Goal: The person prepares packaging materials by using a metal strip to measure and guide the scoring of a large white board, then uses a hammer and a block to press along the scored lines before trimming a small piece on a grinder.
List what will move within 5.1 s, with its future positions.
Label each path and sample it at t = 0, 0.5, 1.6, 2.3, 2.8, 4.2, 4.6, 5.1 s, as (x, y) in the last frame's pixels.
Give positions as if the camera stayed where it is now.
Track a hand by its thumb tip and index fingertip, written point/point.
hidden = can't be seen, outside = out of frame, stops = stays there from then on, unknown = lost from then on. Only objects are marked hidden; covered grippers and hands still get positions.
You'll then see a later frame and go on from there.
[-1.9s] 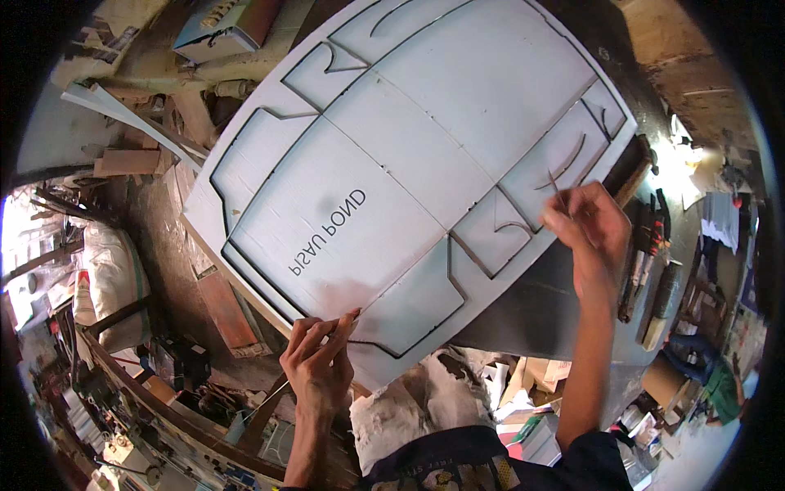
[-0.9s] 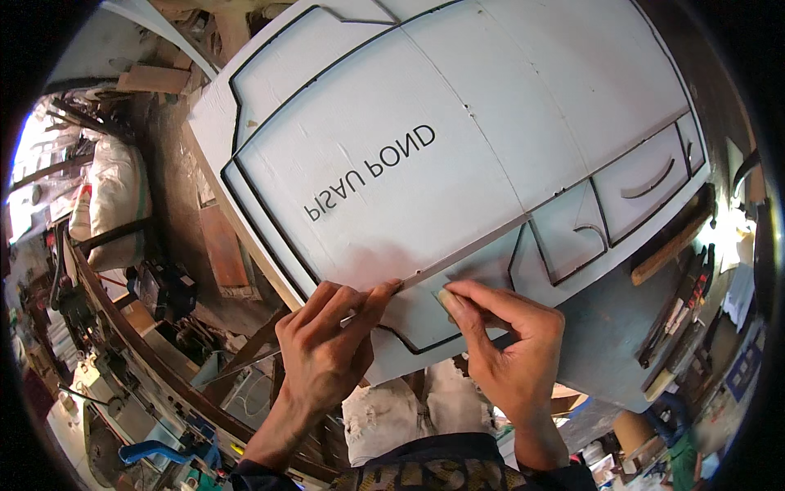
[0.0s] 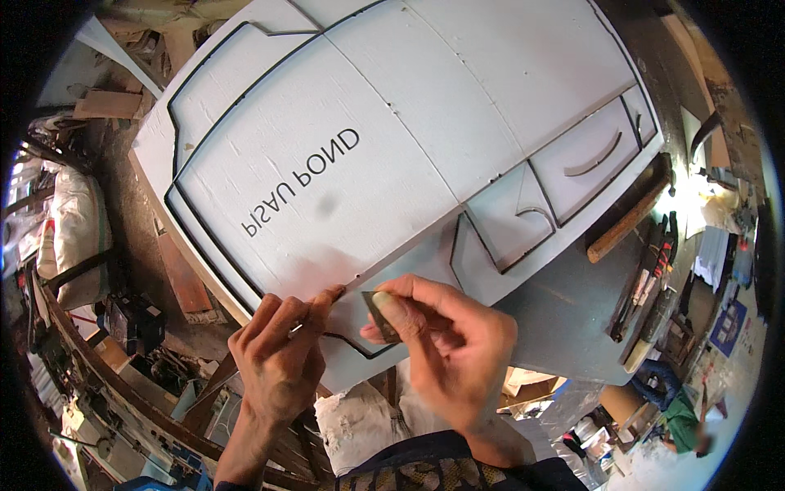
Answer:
long steel strip: (347, 288) (306, 318) (306, 318) (304, 320) (303, 320) (304, 318) (301, 313) (300, 311)
small pointed metal blade: (381, 315) (383, 271) (342, 344) (330, 330) (337, 340) (306, 335) (298, 331) (364, 290)
left hand: (308, 325)/(329, 292) (284, 350)/(280, 315) (281, 359)/(289, 325) (282, 362)/(286, 328) (282, 364)/(286, 326) (267, 354)/(282, 326) (262, 343)/(273, 324) (264, 344)/(267, 325)
right hand: (389, 295)/(378, 279) (397, 266)/(391, 249) (338, 357)/(335, 338) (326, 345)/(330, 341) (323, 344)/(328, 344) (311, 362)/(309, 348) (308, 362)/(306, 348) (454, 262)/(477, 254)

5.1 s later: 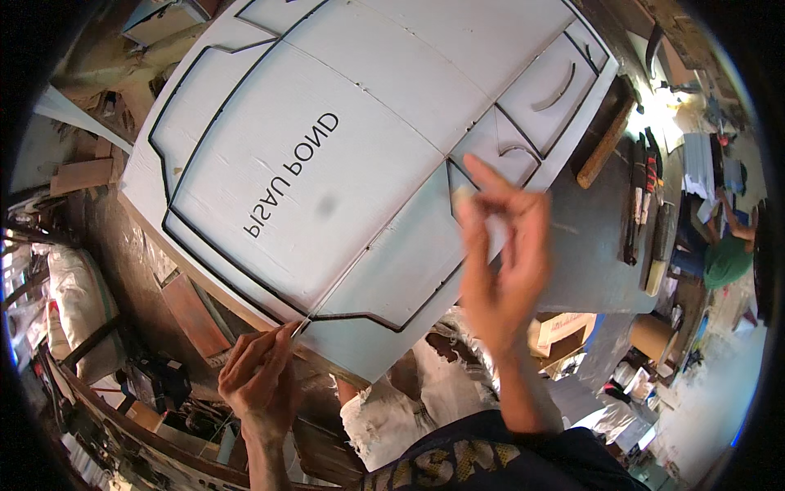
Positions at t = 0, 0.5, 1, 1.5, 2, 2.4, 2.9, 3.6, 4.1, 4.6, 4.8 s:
long steel strip: (319, 307) (321, 310) (318, 313) (325, 314) (324, 316) (323, 316) (327, 314) (200, 471) (122, 423) outside outside
small pointed metal blade: (378, 264) (483, 144) (473, 170) (351, 324) (351, 324) (349, 324) (349, 323) (86, 437) hidden hidden hidden
left hand: (290, 350)/(289, 327) (287, 352)/(296, 327) (291, 358)/(299, 324) (304, 368)/(303, 328) (305, 366)/(304, 330) (307, 368)/(305, 330) (310, 371)/(309, 329) (196, 481)/(185, 461) (114, 422)/(121, 415) (112, 489)/outside outside
right hand: (458, 211)/(477, 199) (479, 147)/(491, 143) (487, 182)/(500, 170) (348, 342)/(350, 338) (346, 340)/(346, 338) stops

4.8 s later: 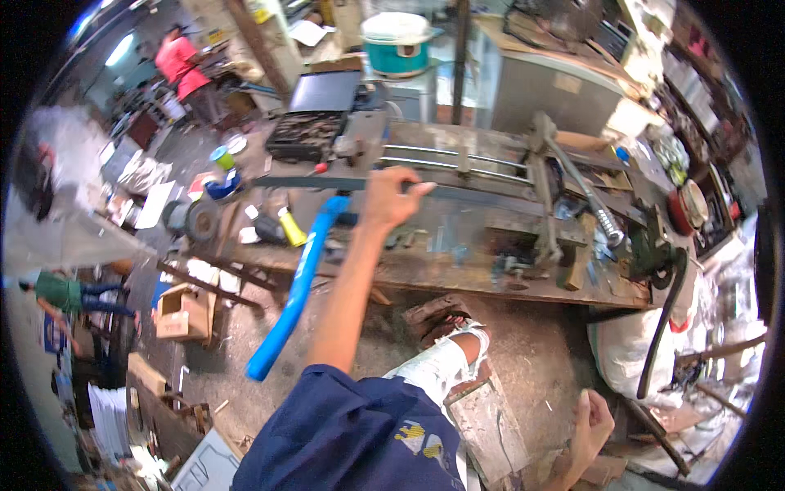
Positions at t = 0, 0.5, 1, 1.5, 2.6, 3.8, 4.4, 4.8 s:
long steel strip: (411, 190) (450, 221) (464, 241) (457, 246) (464, 241) (488, 185) (520, 176) (559, 176)
chrome cutter lever: (584, 187) (566, 173) (565, 137) (548, 154) (558, 178) stops
flat wooden block: (574, 266) (574, 266) (574, 266) (574, 266) (571, 248) (584, 262) (576, 248) (576, 248)
curved dark iron shear lever: (662, 322) (662, 322) (662, 322) (662, 322) (662, 322) (662, 322) (661, 310) (645, 307)
left hand: (430, 190)/(417, 187) (448, 218)/(438, 218) (464, 233)/(456, 232) (456, 236)/(449, 235) (453, 229)/(434, 240) (476, 181)/(471, 188) (492, 178)/(492, 165) (551, 190)/(545, 181)
right hand: (587, 397)/(587, 392) (607, 203)/(579, 227) (594, 158)/(603, 171) (583, 173)/(588, 206) (561, 280)/(577, 281) (566, 291)/(580, 298) (643, 347)/(654, 356) (642, 342)/(632, 360)

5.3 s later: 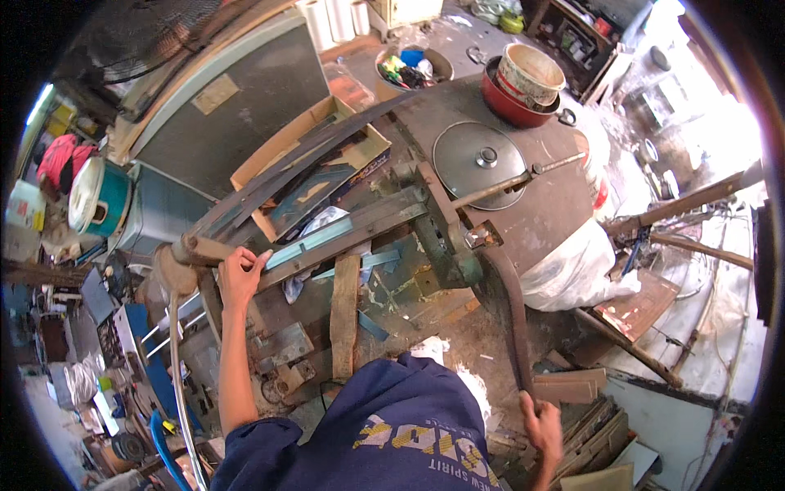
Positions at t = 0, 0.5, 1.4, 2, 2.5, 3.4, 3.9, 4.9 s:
long steel strip: (288, 254) (361, 232) (375, 218) (375, 220) (373, 219) (374, 198) hidden hidden
short notched steel strip: hidden hidden hidden hidden hidden (497, 184) (453, 410) outside
curved dark iron shear lever: (516, 325) (532, 287) (525, 322) (524, 351) (522, 354) (489, 343) stops
left hand: (267, 251)/(253, 266) (358, 227)/(362, 220) (368, 229)/(382, 212) (382, 225)/(397, 210) (382, 225)/(396, 211) (414, 150)/(414, 146) (541, 186)/(550, 183) outside
right hand: (522, 397)/(529, 410) (615, 399)/(644, 394) (611, 430)/(639, 416) (584, 430)/(610, 440) (579, 427)/(598, 437) (523, 327)/(520, 332) (453, 228)/(466, 228) outside

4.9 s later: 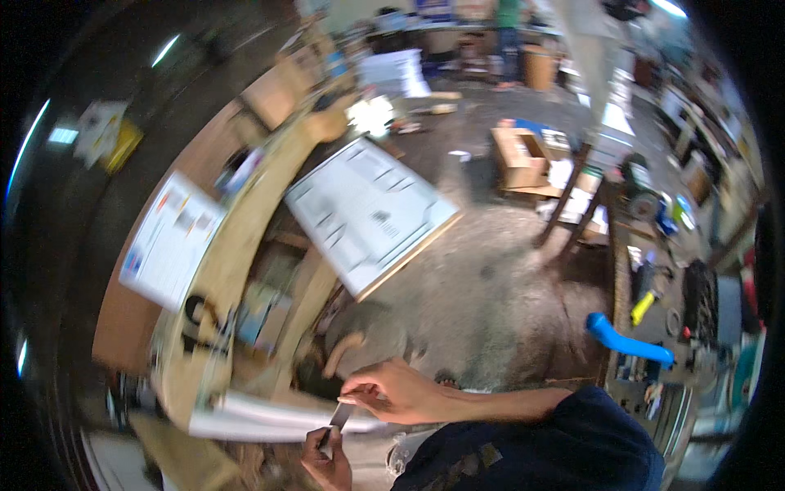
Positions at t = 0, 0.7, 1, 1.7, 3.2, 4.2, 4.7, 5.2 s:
short notched steel strip: (336, 423) (581, 212) (614, 267) (664, 176) (642, 195) (645, 185) (643, 189) (624, 187)
left hand: (333, 434)/(331, 439) (550, 220)/(561, 217) (604, 189)/(605, 198) (602, 181)/(603, 198) (624, 178)/(612, 197) (605, 190)/(607, 200) (615, 175)/(616, 182) (611, 188)/(608, 197)
right hand: (348, 411)/(346, 402) (590, 218)/(583, 223) (616, 267)/(608, 273) (653, 196)/(662, 186) (631, 210)/(638, 207) (654, 186)/(659, 193) (659, 226)/(650, 226) (620, 200)/(621, 200)

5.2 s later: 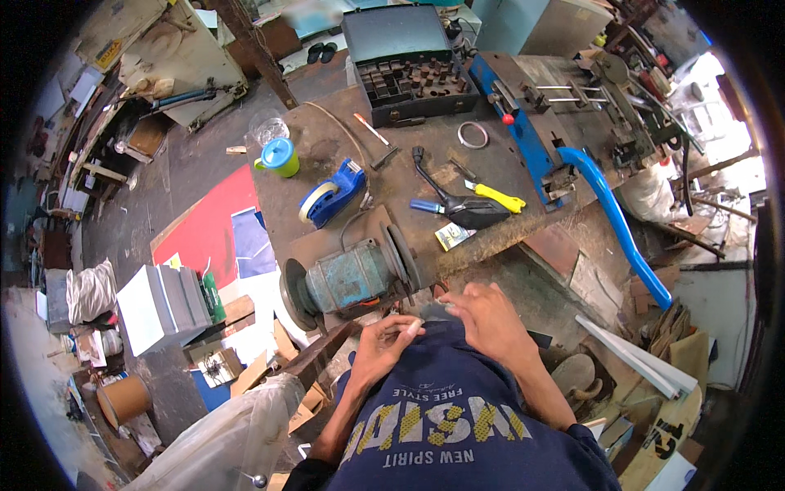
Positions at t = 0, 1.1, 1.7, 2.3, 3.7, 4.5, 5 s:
short notched steel strip: (432, 313) (467, 329) (512, 394) (518, 430) (508, 438) (512, 424) (512, 424)
cream mallet block with black-wrapped grip: hidden hidden outside outside outside (519, 480) (523, 464)
left hand: (412, 325)/(415, 319) (470, 377)/(471, 363) (525, 432)/(529, 431) (544, 448)/(543, 452) (537, 453)/(535, 461) (541, 449)/(552, 454) (526, 427)/(516, 421)
right hand: (459, 310)/(450, 306) (506, 329)/(508, 311) (527, 479)/(518, 469) outside (508, 489)/outside (509, 480)/outside (506, 469)/(518, 478)

